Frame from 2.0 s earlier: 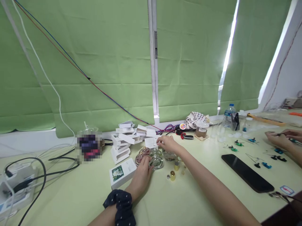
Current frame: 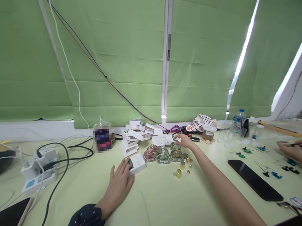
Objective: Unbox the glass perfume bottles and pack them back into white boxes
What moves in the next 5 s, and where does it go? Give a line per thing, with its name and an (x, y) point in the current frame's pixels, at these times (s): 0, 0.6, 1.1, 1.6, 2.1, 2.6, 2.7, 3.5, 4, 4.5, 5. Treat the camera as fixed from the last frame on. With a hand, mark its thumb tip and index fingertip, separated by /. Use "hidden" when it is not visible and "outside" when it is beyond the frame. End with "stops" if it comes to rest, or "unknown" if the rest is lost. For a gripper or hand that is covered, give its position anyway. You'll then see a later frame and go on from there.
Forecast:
white perfume box with green flower picture: (136, 164) (129, 170) (125, 173) (128, 177) (128, 175) (125, 176) (125, 177) (98, 161) (120, 165) (129, 169) (132, 167)
plain white cardboard insert: hidden hidden hidden hidden (141, 173) (138, 174) (138, 174) (133, 177) (133, 189) (129, 192) (129, 192)
left hand: (131, 174)/(133, 166) (127, 178)/(127, 172) (120, 183)/(124, 166) (127, 184)/(132, 167) (127, 187)/(129, 163) (121, 186)/(132, 159) (120, 187)/(133, 161) (98, 158)/(96, 145) (115, 169)/(115, 153) (124, 176)/(117, 161) (118, 174)/(117, 159)
right hand: (175, 143)/(174, 139) (175, 147)/(169, 146) (170, 141)/(166, 140) (138, 176)/(141, 163) (149, 172)/(143, 170) (138, 172)/(138, 172) (137, 174)/(137, 171) (140, 169)/(141, 169) (143, 178)/(142, 171) (136, 175)/(137, 179) (140, 169)/(143, 177)

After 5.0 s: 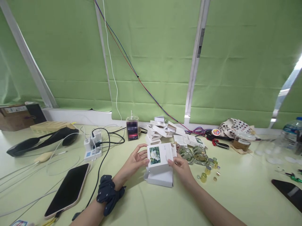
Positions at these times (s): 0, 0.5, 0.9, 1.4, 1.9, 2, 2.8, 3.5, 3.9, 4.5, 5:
white perfume box with green flower picture: (160, 156) (161, 155) (160, 157) (159, 146) (173, 124) (174, 122) (186, 135) stops
plain white cardboard insert: (160, 178) (160, 178) (160, 178) (160, 178) (160, 171) (160, 171) (164, 168) (164, 166) (160, 158) (150, 141) (179, 122)
round clear glass perfume bottle: hidden hidden hidden hidden hidden hidden hidden (165, 176) (162, 178) (172, 182) (187, 172)
clear perfume bottle cap: hidden hidden hidden hidden hidden hidden hidden hidden (154, 173) (166, 178) hidden
left hand: (150, 159)/(147, 147) (150, 157)/(150, 152) (150, 158)/(152, 153) (151, 145)/(150, 143) unknown
right hand: (168, 159)/(169, 167) (170, 159)/(168, 164) (169, 162)/(168, 166) (175, 155)/(176, 155) (161, 176)/(162, 166) (161, 180)/(162, 165) (175, 160)/(172, 158) (167, 177)/(166, 165) (161, 180)/(159, 163) (171, 186)/(168, 180) (185, 173)/(184, 171)

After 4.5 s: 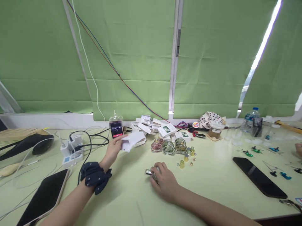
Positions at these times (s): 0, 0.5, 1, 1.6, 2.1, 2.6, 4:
plain white cardboard insert: (134, 140) (162, 120) stops
round clear glass perfume bottle: (154, 174) (167, 163) (165, 164) (166, 164) (164, 160) (160, 160) (150, 154)
clear perfume bottle cap: (148, 172) hidden hidden hidden (174, 151) hidden hidden
left hand: (126, 140)/(130, 136) (158, 133)/(157, 126) unknown
right hand: (152, 178)/(150, 173) (165, 164)/(163, 163) (164, 159)/(167, 160) (168, 161)/(166, 158) (172, 151)/(173, 151) unknown

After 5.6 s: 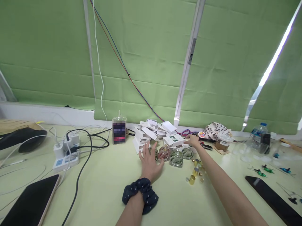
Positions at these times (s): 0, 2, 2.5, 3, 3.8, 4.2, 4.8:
white perfume box with text and barcode: hidden (158, 137) (147, 176) (144, 175) (149, 180) (148, 179) (153, 180)
left hand: (159, 158)/(156, 144) (162, 140)/(157, 137) (150, 183)/(147, 167) (144, 192)/(141, 169) (143, 196)/(142, 176) (144, 195)/(143, 173) (151, 199)/(152, 170)
right hand: (184, 143)/(186, 139) (161, 151)/(163, 138) (155, 165)/(154, 163) (161, 175)/(154, 171) (155, 171)/(154, 164) (155, 176)/(153, 170) (152, 186)/(150, 176)

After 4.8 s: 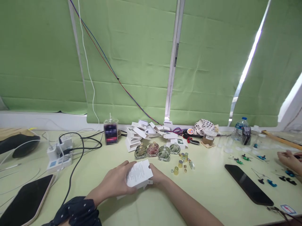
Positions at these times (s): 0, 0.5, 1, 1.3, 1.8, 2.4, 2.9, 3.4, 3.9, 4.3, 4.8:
white perfume box with text and barcode: (139, 174) (138, 176) (136, 175) (136, 175) (134, 177) (127, 176) (120, 160) (124, 153) (126, 154) (121, 151) (121, 152)
left hand: (135, 189)/(138, 165) (134, 191)/(137, 167) (132, 189)/(135, 169) (131, 188)/(134, 168) (128, 189)/(132, 170) (124, 191)/(123, 172) (124, 157)/(124, 158) (124, 154)/(125, 148) (128, 153)/(127, 149) (124, 152)/(123, 147) (124, 151)/(122, 146)
right hand: (137, 179)/(137, 172) (135, 180)/(134, 175) (137, 185)/(134, 174) (141, 184)/(137, 172) (144, 183)/(139, 171) (147, 166)/(149, 157) (152, 166)/(149, 156) (141, 163)/(143, 152) (139, 161)/(145, 150) (134, 159)/(142, 150) (135, 160)/(139, 154)

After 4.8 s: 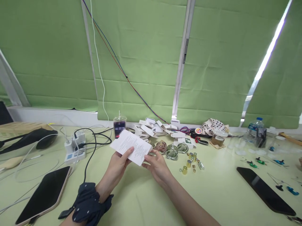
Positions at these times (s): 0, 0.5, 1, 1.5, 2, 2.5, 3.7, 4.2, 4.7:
white perfume box with text and barcode: (132, 148) (131, 149) (129, 149) (135, 151) (137, 154) (141, 156) (113, 149) (106, 149) (123, 153)
plain white cardboard insert: hidden hidden hidden hidden hidden hidden (132, 163) (148, 154) (146, 155)
left hand: (134, 147)/(133, 142) (129, 146)/(128, 145) (126, 146)/(127, 145) (134, 149)/(134, 147) (136, 152)/(136, 150) (137, 153)/(139, 153) (108, 144)/(109, 141) (104, 145)/(101, 141) (133, 150)/(129, 142)
right hand: (145, 156)/(149, 151) (141, 162)/(143, 152) (139, 168)/(139, 154) (141, 163)/(145, 152) (143, 169)/(144, 155) (143, 171)/(142, 160) (140, 170)/(141, 159) (150, 161)/(154, 148) (145, 166)/(150, 151)

